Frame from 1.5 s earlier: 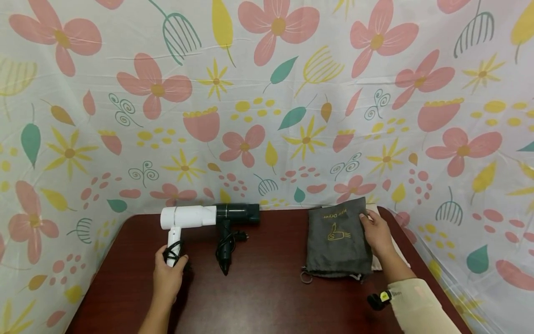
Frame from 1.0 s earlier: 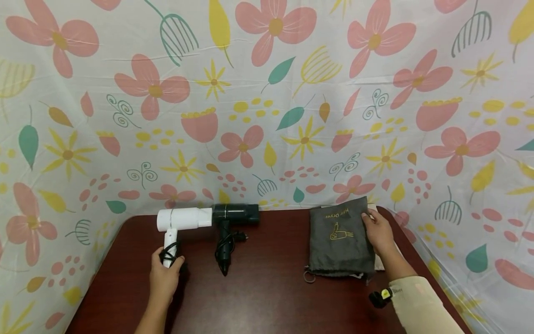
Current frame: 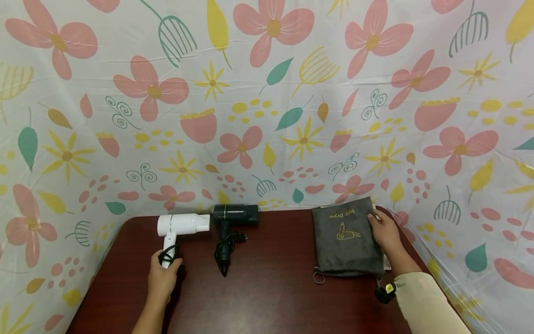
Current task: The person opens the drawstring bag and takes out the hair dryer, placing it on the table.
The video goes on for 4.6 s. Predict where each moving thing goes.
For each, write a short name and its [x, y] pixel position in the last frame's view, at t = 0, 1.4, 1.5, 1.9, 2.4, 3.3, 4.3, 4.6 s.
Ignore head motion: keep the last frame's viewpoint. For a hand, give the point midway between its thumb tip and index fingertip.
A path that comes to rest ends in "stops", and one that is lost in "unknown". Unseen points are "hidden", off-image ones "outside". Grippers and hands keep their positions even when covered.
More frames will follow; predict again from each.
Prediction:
gray drawstring bag: [346, 237] [348, 238] [349, 238] [349, 239] [350, 238] [356, 233] [359, 227] [361, 226]
right hand: [378, 212] [382, 215] [383, 216] [383, 220] [384, 220] [389, 214] [390, 202] [392, 199]

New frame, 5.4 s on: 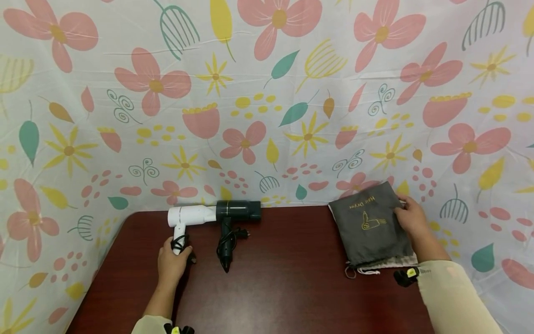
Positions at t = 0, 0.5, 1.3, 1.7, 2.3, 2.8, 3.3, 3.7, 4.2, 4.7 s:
right hand: [405, 200] [408, 209] [414, 225] [415, 233] [418, 232] [421, 231] [415, 235] [397, 239] [391, 244] [390, 246]

